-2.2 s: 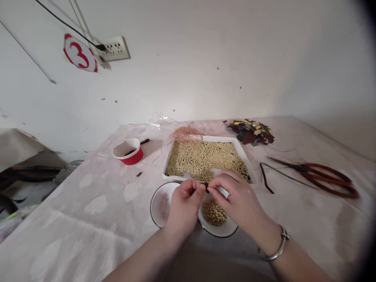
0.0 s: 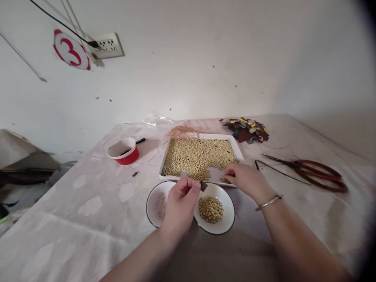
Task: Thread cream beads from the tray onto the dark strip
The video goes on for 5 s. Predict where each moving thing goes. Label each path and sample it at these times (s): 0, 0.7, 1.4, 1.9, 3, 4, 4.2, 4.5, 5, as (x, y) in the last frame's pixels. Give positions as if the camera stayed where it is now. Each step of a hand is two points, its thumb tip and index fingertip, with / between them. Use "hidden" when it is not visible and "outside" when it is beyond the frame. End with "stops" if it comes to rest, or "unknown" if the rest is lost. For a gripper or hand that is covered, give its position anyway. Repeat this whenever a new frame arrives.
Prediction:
right hand: (229, 176)/(228, 177) (227, 175)/(226, 177) (226, 175)/(224, 178) (224, 179)/(223, 179) (220, 171)/(224, 173) (222, 175)/(221, 177) (208, 190)/(207, 197) (206, 186)/(205, 194) (206, 185)/(204, 194)

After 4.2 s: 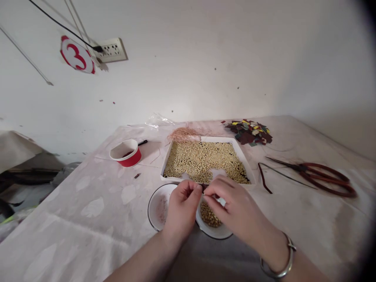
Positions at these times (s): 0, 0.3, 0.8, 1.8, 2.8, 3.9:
right hand: (210, 194)/(209, 200) (208, 189)/(207, 197) (208, 189)/(206, 197) (232, 175)/(230, 176) (231, 175)/(229, 174) unknown

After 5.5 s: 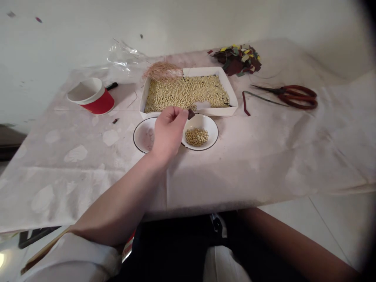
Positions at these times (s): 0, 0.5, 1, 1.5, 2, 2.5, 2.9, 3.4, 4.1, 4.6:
small dark brown strip: (191, 114) (189, 112) (184, 109) stops
left hand: (185, 112)/(186, 119) (185, 111)/(185, 118) (179, 108)/(180, 116) stops

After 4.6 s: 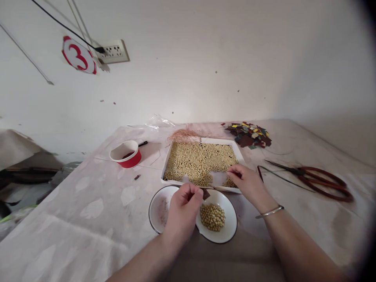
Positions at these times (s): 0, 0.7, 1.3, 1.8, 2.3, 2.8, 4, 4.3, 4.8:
right hand: (229, 173)/(228, 174) (208, 197)/(209, 203) (208, 196)/(209, 203) (216, 190)/(215, 194) (229, 181)/(227, 181) (225, 183)/(224, 185) (210, 196)/(210, 203) (210, 196)/(211, 204) (217, 191)/(217, 195)

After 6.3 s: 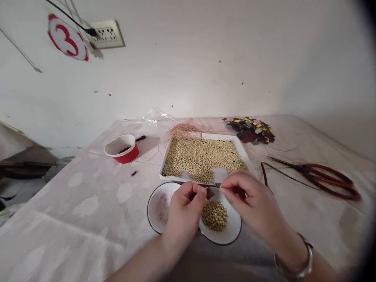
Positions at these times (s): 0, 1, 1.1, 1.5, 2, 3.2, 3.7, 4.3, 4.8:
right hand: (223, 187)/(224, 190) (217, 191)/(217, 196) (219, 189)/(219, 195) (229, 182)/(226, 184) (231, 177)/(227, 176) (226, 180)/(227, 181) (226, 179)/(227, 182) (227, 180)/(227, 182) (233, 171)/(232, 175)

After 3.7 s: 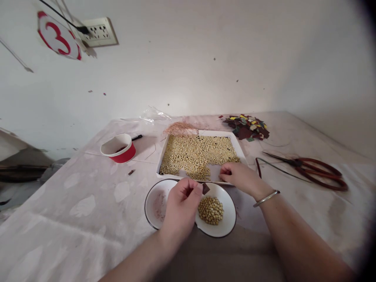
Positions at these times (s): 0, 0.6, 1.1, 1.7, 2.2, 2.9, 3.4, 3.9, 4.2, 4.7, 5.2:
right hand: (222, 175)/(223, 178) (223, 177)/(223, 178) (228, 167)/(228, 171) (208, 189)/(208, 197) (208, 189)/(206, 196) (213, 189)/(213, 194) (227, 171)/(225, 171) (226, 173)/(224, 177) (225, 171)/(224, 173) (207, 189)/(204, 193) (206, 188)/(203, 192)

